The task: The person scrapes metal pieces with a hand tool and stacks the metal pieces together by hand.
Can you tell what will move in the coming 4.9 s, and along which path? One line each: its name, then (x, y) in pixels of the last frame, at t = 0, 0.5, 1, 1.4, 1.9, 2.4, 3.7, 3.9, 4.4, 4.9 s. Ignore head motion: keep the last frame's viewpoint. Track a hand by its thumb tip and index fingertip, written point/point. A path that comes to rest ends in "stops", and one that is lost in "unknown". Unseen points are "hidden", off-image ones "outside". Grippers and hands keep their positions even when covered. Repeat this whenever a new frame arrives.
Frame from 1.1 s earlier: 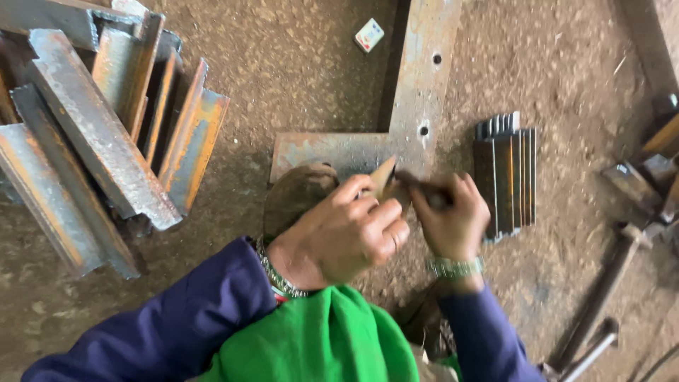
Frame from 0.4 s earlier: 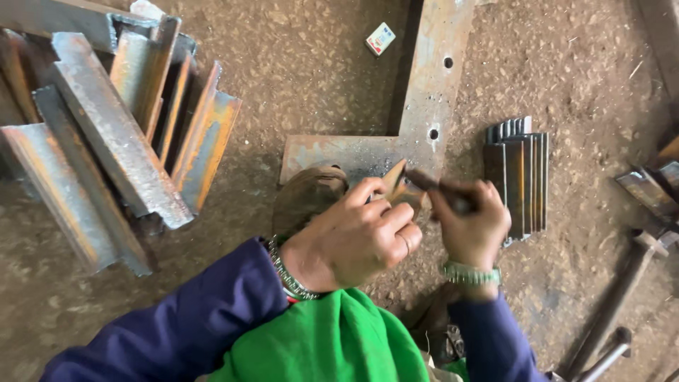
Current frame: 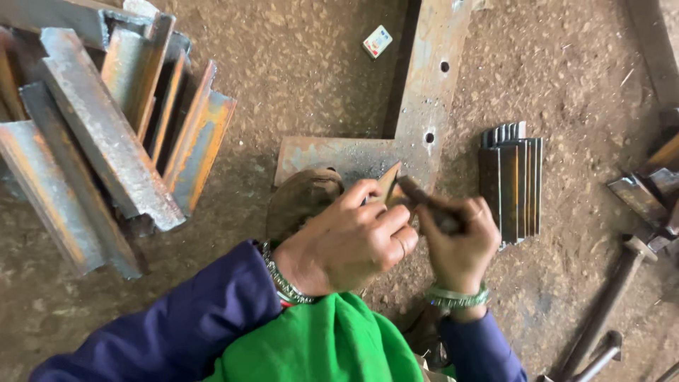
dark steel chisel: (426, 204) (424, 176) (430, 192) (430, 191) (434, 198) (464, 188) (480, 169) (484, 153) (435, 180) (397, 193)
rusty angle iron piece: (389, 189) (394, 189) (393, 189) (394, 193) (396, 190) (401, 191) (421, 168) (419, 173) (423, 157) (424, 155)
left hand: (397, 244)/(398, 238) (391, 244)/(392, 238) (396, 246)/(397, 240) (396, 249)/(393, 245) (396, 251)/(394, 245) (396, 250)/(393, 246) (361, 246)/(379, 213) (408, 184)/(399, 159) (399, 174)/(406, 160) (416, 159)/(408, 152)
right hand: (424, 207)/(440, 207) (420, 176)/(435, 174) (426, 193)/(438, 190) (424, 191)/(439, 187) (430, 197)/(442, 192) (475, 200)/(480, 183) (494, 177)/(508, 158) (491, 149)/(504, 137) (446, 176)/(448, 169) (409, 182)/(428, 172)

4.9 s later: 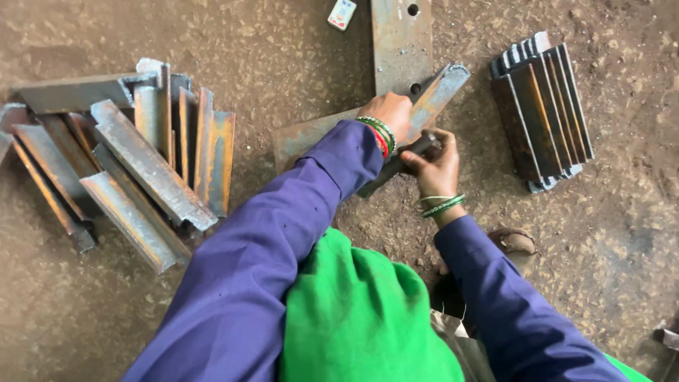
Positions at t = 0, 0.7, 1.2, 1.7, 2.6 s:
dark steel chisel: (399, 163) (400, 154) (408, 149) (416, 147) (404, 153)
rusty angle iron piece: (418, 117) (406, 108) (410, 106) (406, 101) (403, 107)
left hand: (409, 124)/(401, 119) (391, 116)/(394, 87) (389, 115)/(396, 87) (385, 108)/(386, 84) (384, 113)/(390, 89)
right hand: (408, 148)/(427, 132) (402, 146)/(432, 125) (398, 151)/(429, 127) (415, 143)/(440, 119) (404, 144)/(420, 118)

